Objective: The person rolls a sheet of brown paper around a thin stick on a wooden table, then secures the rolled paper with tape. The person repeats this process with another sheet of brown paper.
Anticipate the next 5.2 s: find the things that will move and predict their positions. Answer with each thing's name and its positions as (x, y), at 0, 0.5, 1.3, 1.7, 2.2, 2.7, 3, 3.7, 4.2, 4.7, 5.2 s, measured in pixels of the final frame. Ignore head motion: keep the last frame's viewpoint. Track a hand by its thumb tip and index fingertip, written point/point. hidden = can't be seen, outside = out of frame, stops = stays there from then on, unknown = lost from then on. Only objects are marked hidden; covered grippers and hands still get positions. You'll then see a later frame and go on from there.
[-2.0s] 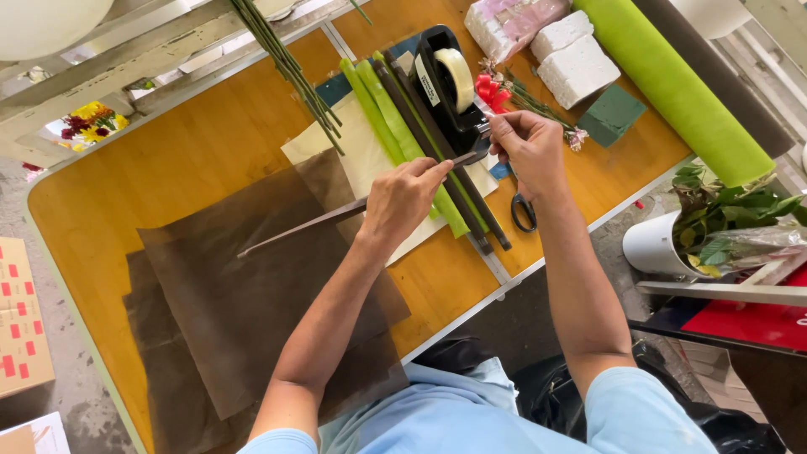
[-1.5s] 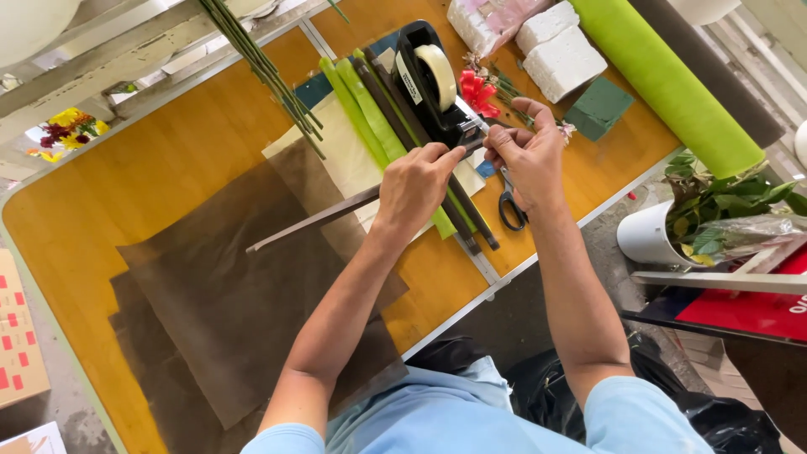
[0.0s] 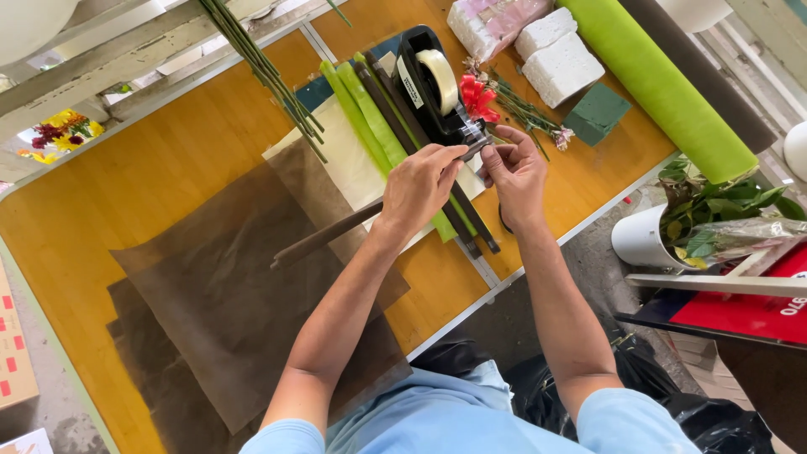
rolled brown paper stick: (378, 206) (372, 201) (376, 202) (377, 202) (377, 202) (385, 196) (380, 201) (350, 222) (347, 249) (354, 244) (330, 242)
left hand: (458, 162)/(469, 150) (458, 164)/(466, 154) (464, 174)/(472, 166) (464, 177)/(471, 170) (462, 180)/(470, 174) (475, 197)/(487, 193) (485, 221)/(484, 210) (467, 254)/(482, 236) (447, 233)/(460, 208) (427, 229)/(445, 215) (423, 213)/(424, 190)
right hand: (487, 147)/(500, 129) (474, 130)/(478, 133) (484, 139)/(484, 144) (488, 122)/(480, 139) (470, 143)/(474, 144) (540, 154)/(513, 158) (537, 180)/(509, 182) (548, 214)/(506, 203) (542, 220)/(518, 177) (463, 205)/(456, 194) (443, 206)/(440, 202)

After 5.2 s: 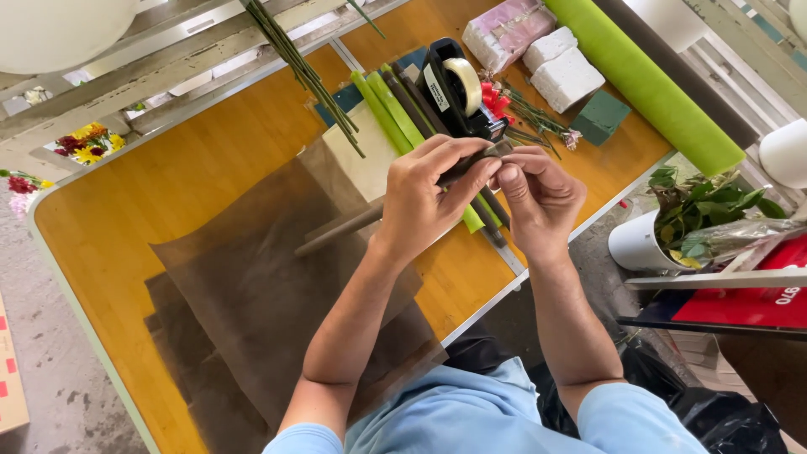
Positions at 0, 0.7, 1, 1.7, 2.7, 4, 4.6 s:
rolled brown paper stick: (401, 201) (405, 165) (399, 145) (403, 139) (411, 143) (473, 147) (384, 190)
left hand: (496, 162)/(496, 143) (502, 157)/(532, 142) (512, 166)/(539, 152) (355, 104)/(368, 68) (390, 98)/(400, 85) (484, 148)/(487, 139) (465, 161)/(460, 158)
right hand: (502, 166)/(496, 166) (542, 171)/(526, 166) (541, 187)/(537, 176) (503, 254)/(503, 249) (459, 256)/(457, 229) (528, 125)/(523, 123) (492, 106)/(490, 109)

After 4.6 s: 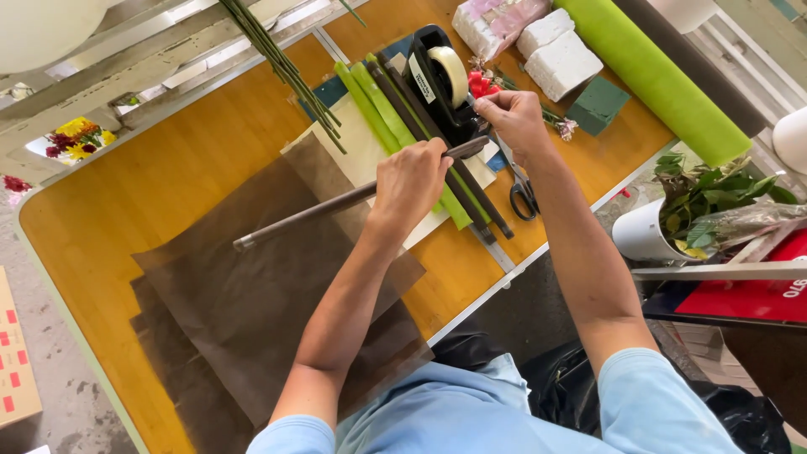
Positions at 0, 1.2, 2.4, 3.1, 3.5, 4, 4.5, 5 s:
rolled brown paper stick: (363, 193) (399, 197) (409, 199) (406, 197) (401, 203) (408, 187) (427, 195) (422, 214)
left hand: (446, 162)/(442, 158) (477, 155)/(476, 148) (482, 151)/(482, 145) (478, 156)/(479, 149) (476, 156)/(475, 151) (498, 170)/(502, 162) (539, 214)/(559, 196) (534, 249)/(560, 232)
right hand: (477, 101)/(476, 104) (503, 144)/(501, 143) (506, 142)/(519, 125) (511, 113)/(498, 121) (478, 127)/(485, 126) (532, 125)/(517, 142) (594, 190)/(551, 187) (617, 230)/(551, 210)

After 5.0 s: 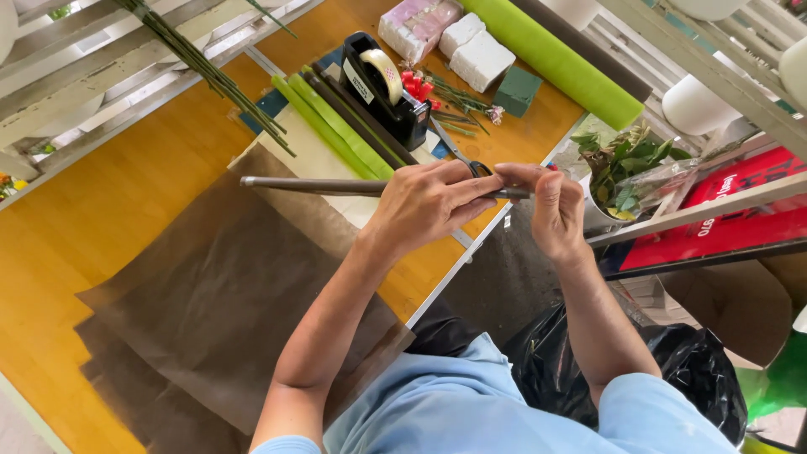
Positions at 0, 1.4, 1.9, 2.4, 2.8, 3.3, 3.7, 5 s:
rolled brown paper stick: (383, 188) (370, 155) (358, 163) (402, 147) (420, 151) (396, 116) (377, 120) (376, 153)
left hand: (488, 201)/(507, 179) (388, 136)/(388, 99) (401, 133)/(404, 113) (430, 145)/(420, 94) (448, 149)/(443, 109) (385, 110)/(377, 101) (365, 114)/(348, 114) (112, 191)/(136, 224)
right hand: (552, 167)/(496, 168) (407, 118)/(403, 108) (415, 134)/(417, 123) (486, 88)/(463, 75) (490, 91)/(490, 54) (424, 205)/(433, 156) (423, 216)/(420, 188) (375, 281)/(369, 244)

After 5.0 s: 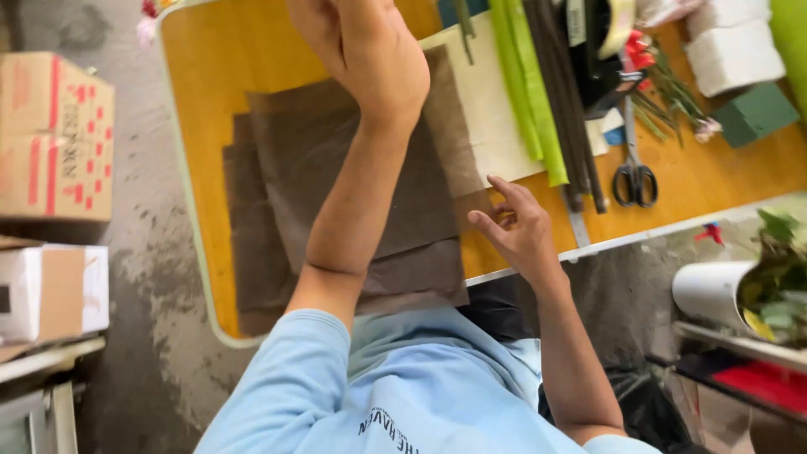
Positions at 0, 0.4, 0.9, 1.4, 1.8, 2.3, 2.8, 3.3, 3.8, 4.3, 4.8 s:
brown paper sheet: (368, 158) (356, 177) (338, 168) (311, 137) (286, 129) (289, 135) (296, 126) (280, 126) (260, 139) (265, 141) (262, 147)
left hand: outside/(340, 16) (322, 166)/(302, 127) (287, 236)/(254, 220) (339, 214)/(343, 213) (338, 211)/(337, 216) (315, 224)/(316, 221) (295, 222)/(296, 213) (271, 234)/(268, 233) (264, 237)/(265, 232) (260, 239)/(269, 238) (262, 226)/(259, 236)
right hand: (474, 215)/(488, 178) (470, 212)/(463, 200) (461, 198)/(453, 185) (468, 180)/(465, 166) (402, 209)/(396, 204) (417, 207)/(416, 204) (430, 190)/(424, 189) (416, 182)/(411, 185) (411, 186)/(404, 191) (420, 187)/(408, 196) (410, 191)/(403, 194)

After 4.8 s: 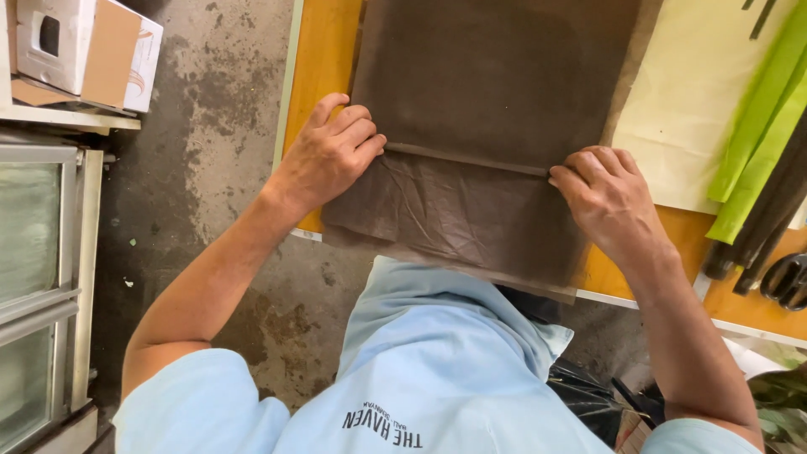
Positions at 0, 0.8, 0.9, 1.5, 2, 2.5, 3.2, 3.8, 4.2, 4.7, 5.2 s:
brown paper sheet: (494, 76) (496, 70) (494, 70) (492, 67) (497, 68) (498, 66) (501, 67) (496, 63) stops
left hand: (381, 132)/(372, 142) (381, 144)/(372, 142) (381, 141)/(371, 141) (373, 130)/(372, 125) (375, 133)/(371, 132) (374, 126)/(374, 128) (382, 132)/(377, 134) (379, 119)/(378, 118) (384, 141)/(382, 129) (387, 127)/(390, 125) (387, 114)/(388, 110)
right hand: (563, 174)/(555, 175) (555, 165)/(559, 170) (556, 165)/(560, 173) (570, 165)/(569, 172) (573, 166)/(576, 173) (573, 158)/(596, 169) (568, 172)/(562, 173) (565, 155)/(573, 160) (567, 150)/(581, 161) (566, 154)/(580, 162) (574, 152)/(570, 155)

